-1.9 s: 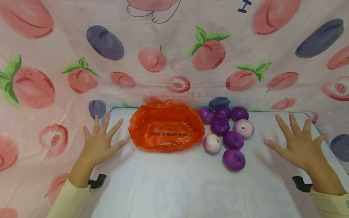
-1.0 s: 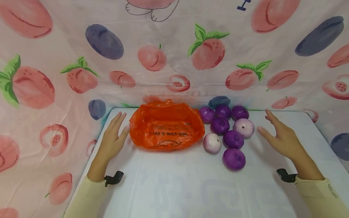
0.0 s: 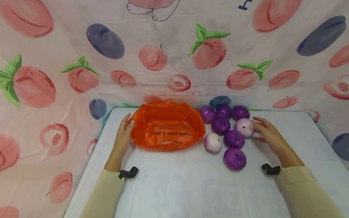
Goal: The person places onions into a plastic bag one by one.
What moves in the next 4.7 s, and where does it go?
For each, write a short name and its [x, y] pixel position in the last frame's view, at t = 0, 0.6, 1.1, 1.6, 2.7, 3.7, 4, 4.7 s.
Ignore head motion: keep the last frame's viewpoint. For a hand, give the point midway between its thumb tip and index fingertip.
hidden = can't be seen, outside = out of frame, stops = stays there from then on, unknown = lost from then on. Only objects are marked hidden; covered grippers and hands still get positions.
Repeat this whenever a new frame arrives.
pale pink onion: [244, 128] [244, 128] [244, 128] [245, 127] [233, 120] [212, 119] [201, 118] [180, 121]
right hand: [253, 120] [248, 122] [248, 124] [250, 124] [237, 118] [215, 113] [205, 113] [182, 114]

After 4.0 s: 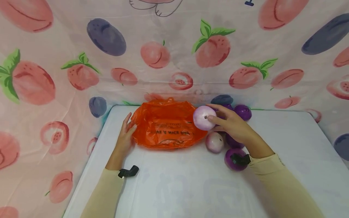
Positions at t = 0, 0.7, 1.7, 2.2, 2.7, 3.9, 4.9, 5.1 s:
pale pink onion: [204, 117] [182, 120] [159, 126] [153, 130] [151, 131] stops
right hand: [207, 112] [184, 113] [160, 120] [154, 124] [152, 126] [155, 127] [164, 121] [167, 120]

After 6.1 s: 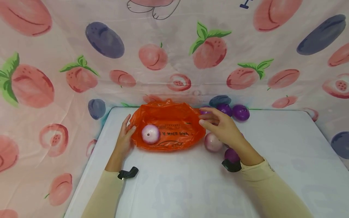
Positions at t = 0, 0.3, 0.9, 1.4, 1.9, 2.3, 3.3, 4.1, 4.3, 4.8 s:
purple onion: [234, 139] [234, 139] [234, 139] [234, 139] [234, 139] [233, 139] [232, 140] [235, 137] [234, 135] [226, 132]
right hand: [201, 116] [214, 115] [231, 120] [238, 125] [236, 131] [235, 134] [234, 137] [236, 133] [235, 131] [228, 128]

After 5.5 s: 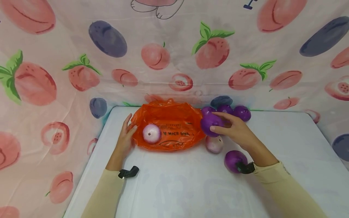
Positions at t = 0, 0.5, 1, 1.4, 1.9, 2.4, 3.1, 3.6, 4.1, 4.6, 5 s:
purple onion: [212, 125] [197, 122] [186, 121] [178, 120] [167, 120] [160, 125] [159, 130] [161, 132] stops
right hand: [212, 120] [195, 117] [183, 115] [175, 114] [165, 114] [158, 121] [157, 126] [160, 128] stops

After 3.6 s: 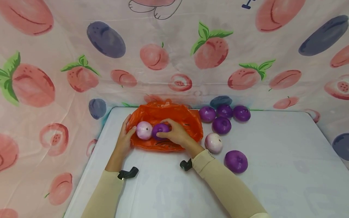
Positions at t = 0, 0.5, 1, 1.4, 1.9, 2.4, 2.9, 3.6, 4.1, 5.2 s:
right hand: [160, 128] [160, 130] [160, 129] [160, 130] [160, 129] [158, 127] [162, 123] [187, 115] [208, 109] [234, 108]

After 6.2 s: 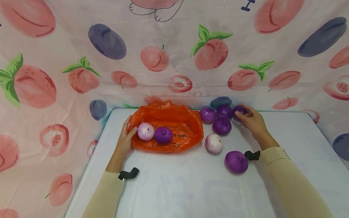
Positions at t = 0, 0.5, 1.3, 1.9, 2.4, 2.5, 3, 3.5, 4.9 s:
purple onion: [241, 113] [241, 113] [241, 116] [239, 118] [239, 119] [240, 120] [244, 120] [241, 119] [210, 119]
right hand: [239, 109] [241, 110] [242, 112] [238, 113] [237, 115] [238, 115] [241, 115] [239, 113] [209, 116]

